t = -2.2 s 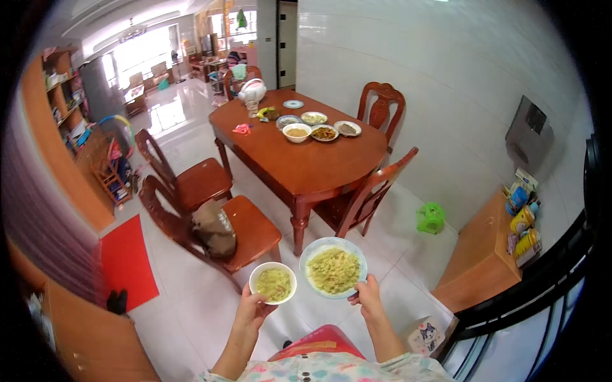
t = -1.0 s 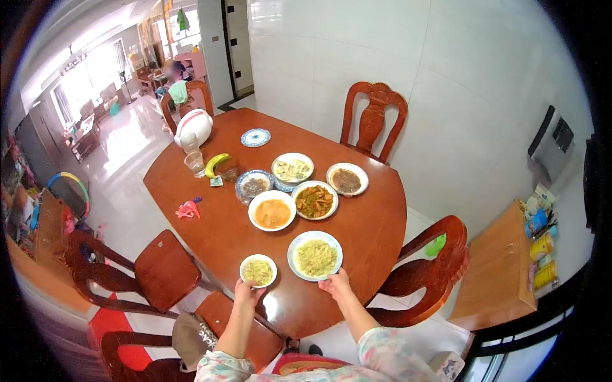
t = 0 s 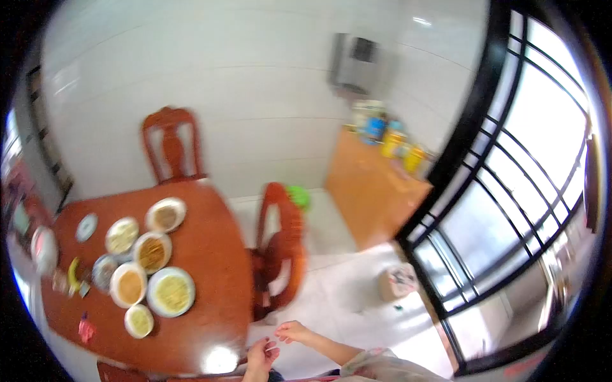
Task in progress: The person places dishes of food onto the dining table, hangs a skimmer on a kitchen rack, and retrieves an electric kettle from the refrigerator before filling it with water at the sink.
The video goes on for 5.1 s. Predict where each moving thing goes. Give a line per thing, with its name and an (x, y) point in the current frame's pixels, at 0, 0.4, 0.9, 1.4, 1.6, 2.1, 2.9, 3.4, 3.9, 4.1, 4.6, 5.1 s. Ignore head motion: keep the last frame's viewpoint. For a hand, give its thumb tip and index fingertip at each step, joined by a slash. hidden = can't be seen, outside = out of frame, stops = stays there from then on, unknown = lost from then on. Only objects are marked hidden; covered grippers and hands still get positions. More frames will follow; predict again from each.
left hand: (264, 340)/(268, 339) (497, 246)/(494, 239) unknown
right hand: (274, 333)/(274, 333) (424, 327)/(419, 327) (496, 336)/(495, 335) (514, 339)/(511, 339) (523, 344)/(522, 344) (546, 301)/(548, 299) (543, 260)/(544, 259) (530, 226)/(529, 225) (515, 196)/(513, 196) (507, 191)/(506, 191) (492, 179)/(491, 179) (489, 176)/(488, 177)

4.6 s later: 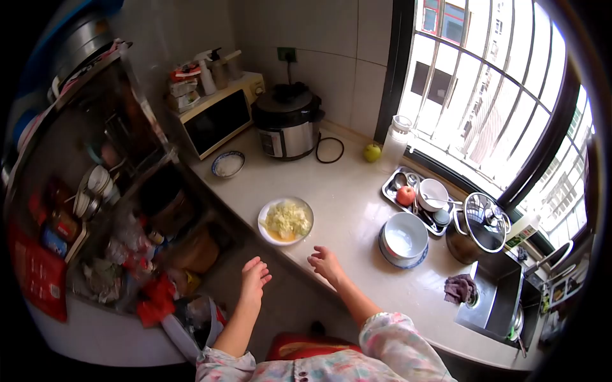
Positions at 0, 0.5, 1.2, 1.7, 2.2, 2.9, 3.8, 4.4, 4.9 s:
white plate of cabbage: (286, 221) (287, 222) (391, 332) hidden hidden hidden hidden hidden hidden
left hand: (262, 264)/(258, 257) (266, 213)/(268, 211) (381, 304)/(383, 297) outside unknown
right hand: (308, 258)/(316, 245) (303, 237)/(309, 230) (397, 355)/(403, 345) unknown

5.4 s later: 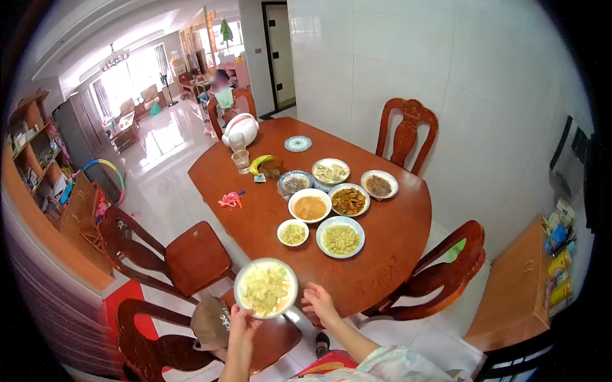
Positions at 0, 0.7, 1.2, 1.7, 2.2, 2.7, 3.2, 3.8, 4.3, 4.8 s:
small white bowl of greens: (293, 233) (293, 233) (293, 233) (293, 233) (293, 233) (288, 230) (281, 224) hidden hidden hidden
white plate of cabbage: (266, 288) (262, 215) (268, 214) (270, 207) (270, 203) (270, 203) (270, 203) hidden hidden hidden
left hand: (251, 311)/(244, 299) (254, 231)/(252, 226) (260, 230)/(260, 226) (263, 225)/(262, 219) (271, 231)/(271, 227) (283, 239)/(282, 230) (315, 277)/(315, 281) outside unknown
right hand: (305, 293)/(309, 285) (336, 270)/(338, 269) (340, 257)/(339, 257) (338, 257)/(336, 256) (338, 257)/(335, 257) (345, 281)/(353, 282) (355, 309)/(359, 305) outside unknown

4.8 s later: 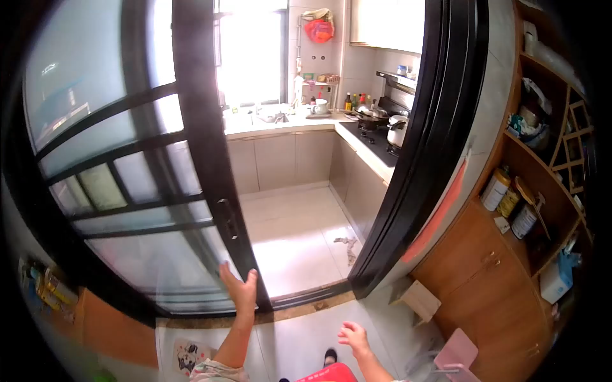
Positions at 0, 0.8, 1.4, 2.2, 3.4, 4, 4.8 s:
mesh skimmer with wooden handle: hidden hidden (273, 122) (273, 122) hidden (180, 136) (130, 138)
black-framed sliding glass door: (129, 177) (101, 212) (92, 216) stops
left hand: (254, 273)/(226, 263) (235, 234)/(208, 230) (251, 178)/(242, 173) (252, 136)/(249, 136) (239, 121)/(237, 122) (199, 124)/(197, 126) (143, 136)/(141, 137)
right hand: (342, 329)/(343, 323) (324, 223)/(323, 225) (306, 178)/(305, 180) (280, 124)/(280, 127) (253, 128)/(251, 126) (205, 131)/(202, 129) (136, 132)/(136, 134)

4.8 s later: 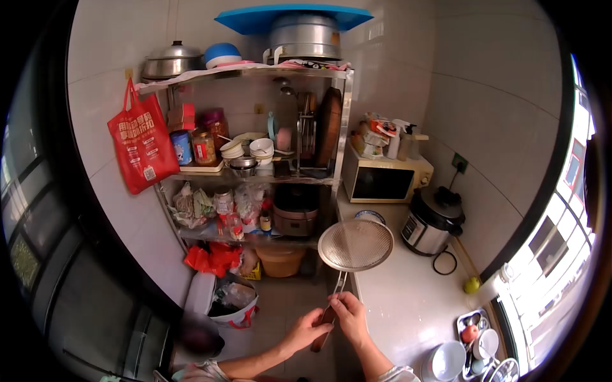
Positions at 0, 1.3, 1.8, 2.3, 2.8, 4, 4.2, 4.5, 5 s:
mesh skimmer with wooden handle: (346, 265) (250, 100) (275, 89) (272, 90) (272, 86) (282, 87) (287, 82) hidden hidden
left hand: (333, 325)/(328, 320) (280, 100)/(277, 97) (297, 100)/(294, 99) (297, 99)/(293, 96) (269, 83)/(269, 81) (277, 81)/(268, 78) (273, 81)/(264, 79) (277, 78)/(276, 77) (283, 78)/(281, 77)
right hand: (334, 300)/(331, 299) (286, 119)/(286, 114) (298, 120)/(299, 115) (281, 92)/(282, 85) (277, 80)/(278, 70) (293, 91)/(292, 82) (296, 90)/(295, 86) (300, 88)/(301, 84) (305, 80)/(306, 73)

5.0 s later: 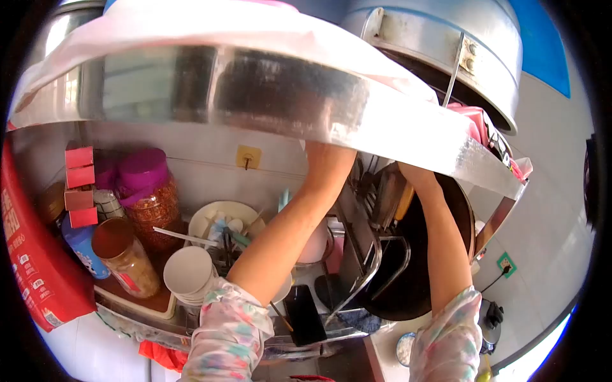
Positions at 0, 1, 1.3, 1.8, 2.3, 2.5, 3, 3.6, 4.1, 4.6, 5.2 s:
left hand: (356, 118)/(349, 113) outside unknown
right hand: (399, 135)/(408, 122) (323, 350)/(318, 341) outside unknown

